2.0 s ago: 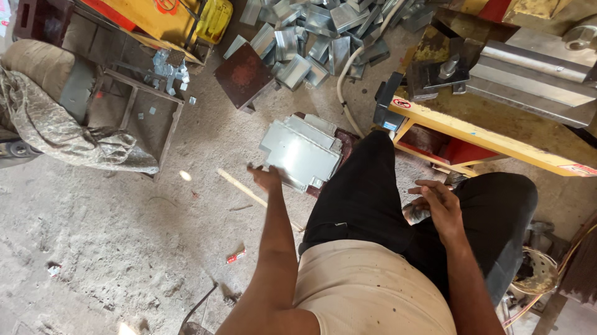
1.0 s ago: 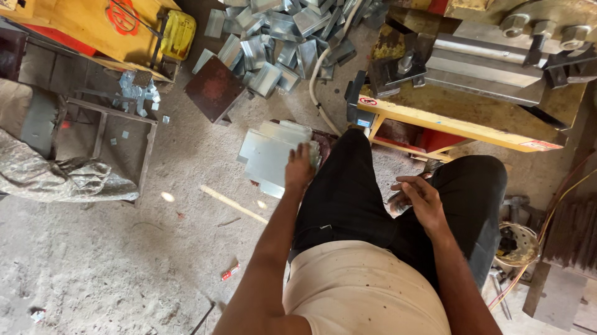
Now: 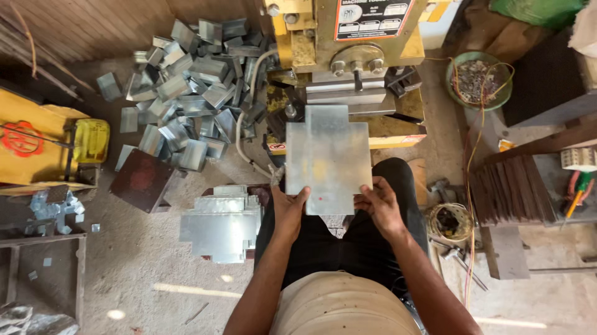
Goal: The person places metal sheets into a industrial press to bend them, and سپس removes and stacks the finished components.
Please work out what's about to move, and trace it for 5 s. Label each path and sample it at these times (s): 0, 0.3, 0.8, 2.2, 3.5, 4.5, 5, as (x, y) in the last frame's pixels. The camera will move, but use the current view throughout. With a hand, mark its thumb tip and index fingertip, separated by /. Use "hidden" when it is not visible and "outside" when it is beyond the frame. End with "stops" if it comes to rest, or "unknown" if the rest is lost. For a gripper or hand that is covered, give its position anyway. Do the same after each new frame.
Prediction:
notched galvanized metal sheet: (328, 160) (338, 154) (349, 130) (339, 123) (349, 122) (348, 118) (348, 113)
left hand: (308, 188)/(277, 170) (307, 183)/(288, 170) (313, 145)/(315, 151) (333, 144)/(330, 137) (299, 141)/(322, 155) (322, 138)/(325, 139) (326, 165)/(335, 178)
right hand: (364, 185)/(363, 181) (378, 182)/(377, 177) (392, 149)/(395, 133) (392, 172)/(378, 172) (430, 134)/(379, 135) (362, 147)/(351, 152) (362, 147)/(353, 145)

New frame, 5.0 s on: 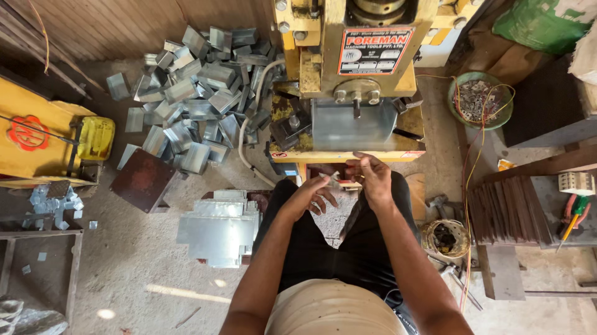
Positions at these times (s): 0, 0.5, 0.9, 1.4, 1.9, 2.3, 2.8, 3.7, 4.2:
notched galvanized metal sheet: (353, 127) (355, 116) (356, 165) (356, 118) (356, 116) (357, 119) (355, 159) (134, 87) hidden
notched galvanized metal sheet: (217, 234) (217, 234) (217, 234) (217, 234) (217, 234) (217, 234) (217, 234) (217, 234) (206, 230)
left hand: (328, 176)/(336, 189) (358, 135)/(368, 147) (307, 139)/(336, 160) (329, 142)/(316, 122) (326, 137)/(315, 128) (335, 143)/(312, 124) (315, 173)/(303, 162) (184, 172)/(167, 169) (241, 221)/(230, 203)
right hand: (365, 160)/(356, 158) (400, 160)/(374, 163) (391, 146)/(380, 126) (373, 139)/(391, 122) (373, 137)/(390, 119) (369, 139)/(395, 113) (398, 142)/(395, 142) (301, 205)/(296, 203) (322, 191)/(315, 191)

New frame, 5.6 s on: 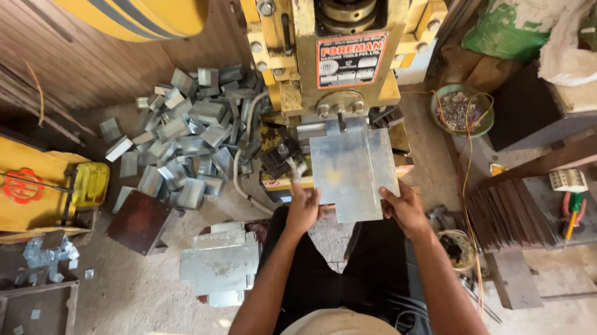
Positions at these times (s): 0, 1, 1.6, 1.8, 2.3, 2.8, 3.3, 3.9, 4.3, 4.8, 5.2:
notched galvanized metal sheet: (353, 174) (345, 155) (353, 147) (357, 149) (346, 153) (341, 152) (342, 149) (345, 146) (356, 147) (341, 146) (342, 150)
left hand: (319, 189)/(316, 186) (289, 168)/(299, 168) (299, 178)/(327, 178) (342, 198)/(356, 182) (332, 188)/(329, 171) (317, 172)/(315, 174) (303, 170)/(308, 171) (292, 171)/(318, 173) (328, 176)/(325, 169) (312, 166)/(308, 164) (320, 188)/(325, 192)
right hand: (381, 189)/(378, 186) (410, 150)/(386, 147) (393, 170)/(388, 163) (398, 161)/(392, 159) (359, 242)/(350, 240) (386, 159)/(369, 161) (402, 149)/(369, 158) (383, 136)/(367, 142) (365, 175)/(367, 164) (353, 174)/(346, 178) (353, 173)/(350, 175)

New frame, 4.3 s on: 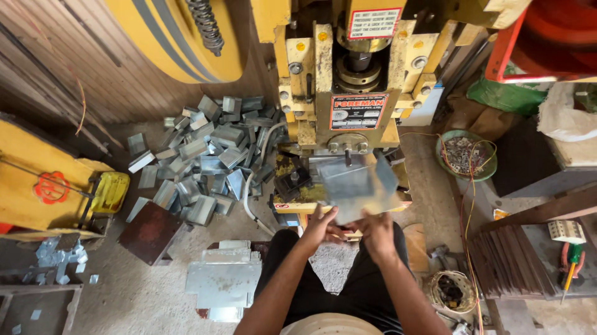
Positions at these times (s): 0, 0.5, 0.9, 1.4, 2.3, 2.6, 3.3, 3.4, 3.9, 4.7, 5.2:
notched galvanized metal sheet: (359, 186) (347, 184) (345, 188) (346, 173) (347, 185) (345, 182) (348, 179) (350, 179) (343, 211) (229, 215) (229, 215)
left hand: (331, 209)/(329, 203) (318, 199)/(314, 197) (323, 221)/(327, 225) (350, 182)/(358, 197) (323, 211)/(311, 196) (318, 200)/(305, 183) (329, 195)/(308, 178) (332, 198)/(309, 179) (302, 220)/(308, 223) (172, 240)/(143, 234) (200, 293)/(185, 314)
right hand: (366, 213)/(369, 203) (355, 211)/(348, 214) (355, 210)/(352, 212) (388, 206)/(367, 209) (359, 207)/(379, 180) (358, 197)/(373, 172) (360, 197)/(383, 173) (361, 189)/(371, 175) (371, 214)/(378, 208) (303, 257)/(297, 256) (308, 253)/(302, 253)

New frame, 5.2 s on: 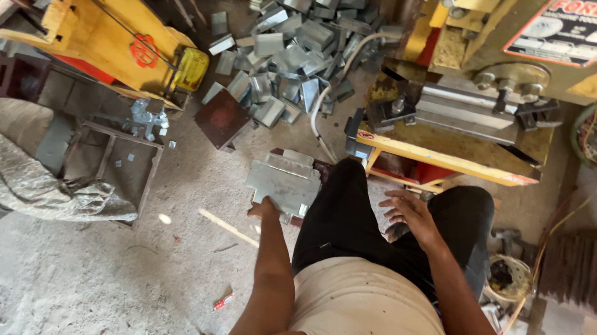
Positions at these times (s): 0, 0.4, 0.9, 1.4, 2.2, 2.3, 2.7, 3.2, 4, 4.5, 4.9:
notched galvanized metal sheet: (283, 186) (274, 157) (427, 205) (463, 161) (472, 148) (471, 149) (485, 138) (501, 154) (467, 150) (471, 140) (471, 138)
left hand: (268, 192)/(252, 205) (271, 167)/(253, 161) (409, 245)/(401, 243) (415, 176)/(409, 157) (422, 152)/(419, 153) (420, 149)/(419, 152) (407, 143)/(417, 154) (422, 154)/(447, 176) (429, 163)/(417, 147) (415, 139)/(422, 146) (406, 136)/(442, 158)
right hand: (396, 198)/(387, 194) (392, 203)/(383, 200) (487, 209)/(470, 193) (512, 185)/(510, 177) (532, 171)/(530, 158) (538, 167)/(527, 156) (570, 170)/(534, 161) (526, 194)/(519, 190) (539, 190)/(502, 180) (564, 178)/(514, 167) (520, 152)/(510, 153)

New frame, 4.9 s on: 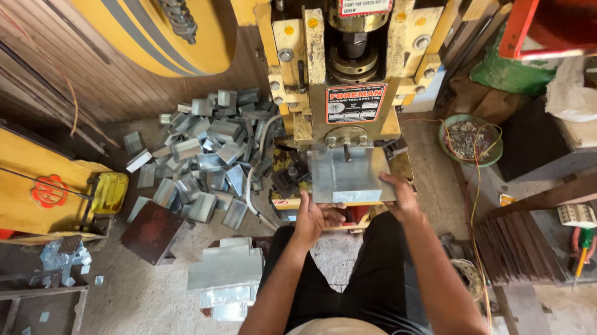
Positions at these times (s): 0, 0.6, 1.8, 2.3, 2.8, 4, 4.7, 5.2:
notched galvanized metal sheet: (351, 175) (350, 172) (354, 167) (360, 175) (348, 162) (338, 210) (161, 128) hidden
left hand: (300, 190)/(336, 197) (326, 196)/(326, 193) (359, 182)/(364, 203) (303, 188)/(325, 190) (323, 184)/(316, 176) (300, 220)/(305, 227) (197, 198)/(198, 184) (216, 290)/(194, 305)
right hand: (387, 174)/(383, 177) (363, 200)/(353, 204) (395, 196)/(370, 201) (382, 189)/(395, 175) (366, 183)/(380, 161) (365, 211)/(374, 194) (311, 253)/(305, 245) (328, 244)/(322, 241)

